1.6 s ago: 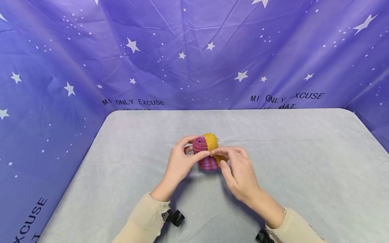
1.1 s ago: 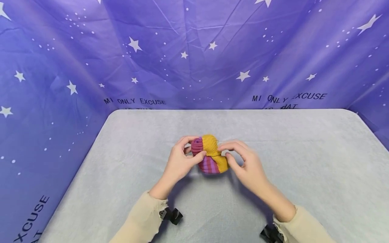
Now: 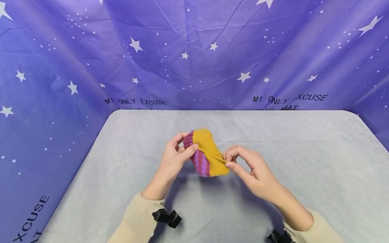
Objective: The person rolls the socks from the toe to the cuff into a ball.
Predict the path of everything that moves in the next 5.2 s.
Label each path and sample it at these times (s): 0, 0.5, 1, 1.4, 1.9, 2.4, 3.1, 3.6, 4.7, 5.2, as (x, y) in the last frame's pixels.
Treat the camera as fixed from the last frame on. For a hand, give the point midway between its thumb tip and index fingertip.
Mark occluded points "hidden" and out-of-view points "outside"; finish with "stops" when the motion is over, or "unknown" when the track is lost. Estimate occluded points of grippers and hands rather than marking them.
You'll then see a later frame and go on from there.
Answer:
purple striped socks with yellow cuff: (205, 153) (207, 149) (201, 146) (207, 141) (202, 137) (206, 138) (208, 143) (210, 144) (209, 144) (209, 138)
left hand: (200, 144) (204, 146) (199, 147) (206, 145) (202, 138) (206, 143) (204, 143) (211, 143) (210, 139) (209, 140)
right hand: (229, 164) (227, 154) (220, 156) (223, 149) (212, 157) (221, 148) (222, 151) (224, 143) (223, 146) (223, 150)

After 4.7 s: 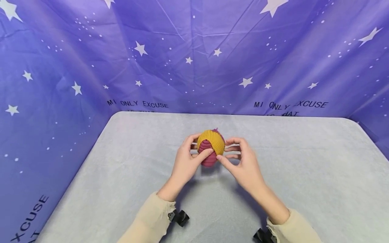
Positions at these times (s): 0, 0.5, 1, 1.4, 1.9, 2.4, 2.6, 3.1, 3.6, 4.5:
purple striped socks with yellow cuff: (210, 147) (211, 142) (211, 139) (222, 142) (223, 143) (222, 142) (217, 144) (213, 144) (213, 147) (225, 152)
left hand: (211, 142) (211, 143) (207, 142) (214, 148) (214, 157) (213, 153) (211, 145) (208, 145) (207, 146) (217, 149)
right hand: (225, 150) (224, 153) (217, 157) (226, 142) (230, 142) (228, 145) (225, 145) (219, 156) (216, 160) (232, 149)

